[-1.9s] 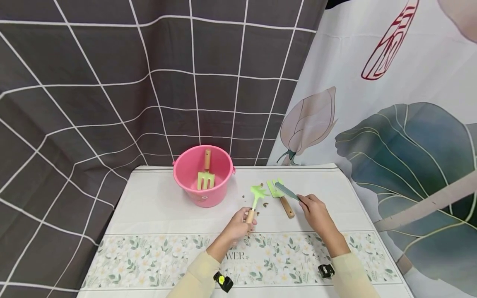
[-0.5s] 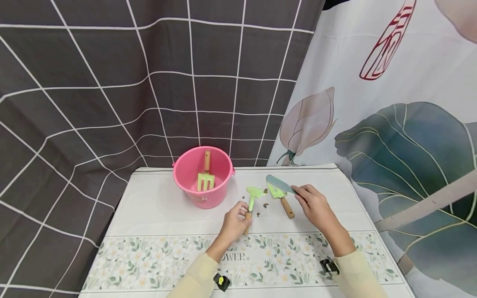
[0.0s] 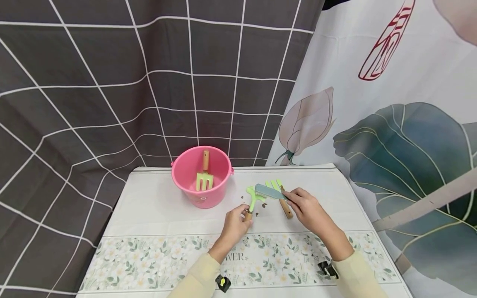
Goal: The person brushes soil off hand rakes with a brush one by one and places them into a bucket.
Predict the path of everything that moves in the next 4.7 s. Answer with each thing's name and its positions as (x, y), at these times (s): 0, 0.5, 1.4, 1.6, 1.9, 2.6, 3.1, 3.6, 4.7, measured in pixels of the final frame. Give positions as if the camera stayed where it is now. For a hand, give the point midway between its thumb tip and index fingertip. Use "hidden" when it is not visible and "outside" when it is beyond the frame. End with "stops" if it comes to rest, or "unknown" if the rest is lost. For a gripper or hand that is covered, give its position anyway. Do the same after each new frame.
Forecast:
gray-blue brush with dark handle: (279, 195) (278, 195) (281, 188) (279, 194) (280, 195) (282, 189) (277, 195) (277, 195) (296, 201)
right hand: (289, 198) (287, 198) (290, 191) (289, 195) (289, 197) (290, 193) (287, 198) (285, 198) (305, 204)

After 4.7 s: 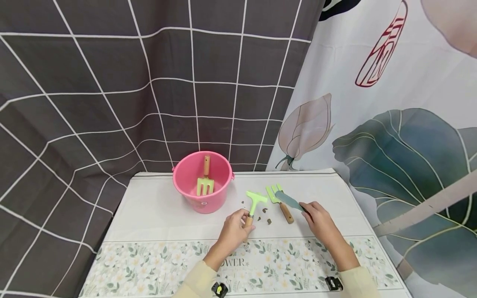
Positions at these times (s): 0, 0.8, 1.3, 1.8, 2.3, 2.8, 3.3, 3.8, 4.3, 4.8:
small green T-shaped rake with wooden handle: (252, 213) (237, 197) (213, 187) (196, 180) (197, 179) (201, 187) (200, 189) (201, 190) (200, 191) (205, 191)
gray-blue brush with dark handle: (297, 205) (299, 211) (300, 212) (297, 214) (298, 214) (299, 215) (299, 217) (309, 213) stops
left hand: (256, 223) (239, 204) (215, 193) (196, 186) (195, 186) (196, 184) (196, 184) (199, 188) (199, 189) (205, 186)
right hand: (305, 209) (307, 215) (308, 216) (305, 218) (307, 219) (307, 219) (307, 221) (318, 217) (319, 217) (322, 217)

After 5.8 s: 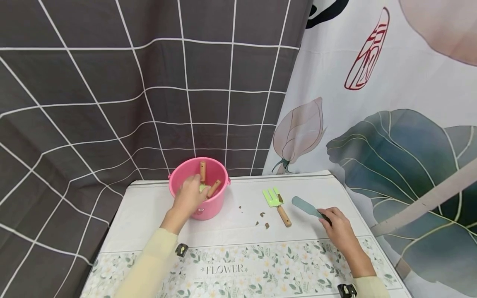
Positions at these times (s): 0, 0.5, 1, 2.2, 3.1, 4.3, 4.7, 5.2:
gray-blue brush with dark handle: (314, 211) (313, 215) (315, 217) (317, 222) (316, 221) (312, 224) (308, 224) (307, 224)
left hand: (208, 185) (221, 190) (240, 199) (270, 214) (283, 220) (288, 220) (286, 219) (282, 218)
right hand: (323, 216) (322, 218) (324, 222) (326, 227) (325, 227) (321, 229) (317, 229) (315, 228)

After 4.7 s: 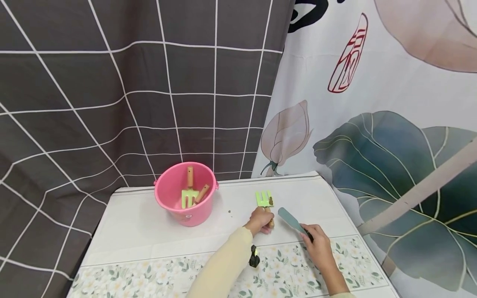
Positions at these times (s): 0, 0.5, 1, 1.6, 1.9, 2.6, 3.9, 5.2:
green three-pronged hand rake with wooden handle: (267, 209) (265, 210) (258, 209) (249, 211) (245, 211) (236, 210) stops
gray-blue brush with dark handle: (297, 226) (296, 226) (291, 222) (277, 211) (273, 205) (259, 201) stops
left hand: (275, 221) (271, 221) (264, 221) (254, 224) (251, 224) (244, 222) stops
right hand: (306, 230) (304, 229) (300, 226) (286, 214) (282, 208) (268, 203) (264, 206) (264, 202)

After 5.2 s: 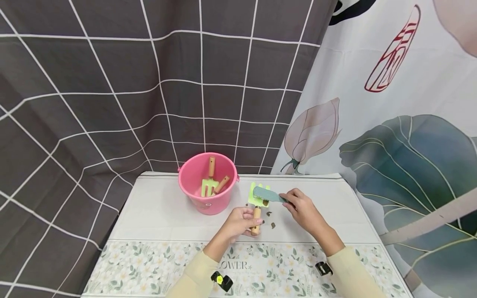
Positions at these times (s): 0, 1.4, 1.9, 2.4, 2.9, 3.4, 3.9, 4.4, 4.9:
gray-blue brush with dark handle: (277, 197) (279, 188) (279, 200) (280, 202) (281, 197) (283, 195) (279, 206) (280, 204) (280, 199)
right hand: (285, 200) (286, 191) (288, 203) (289, 205) (289, 199) (291, 198) (288, 209) (288, 207) (289, 202)

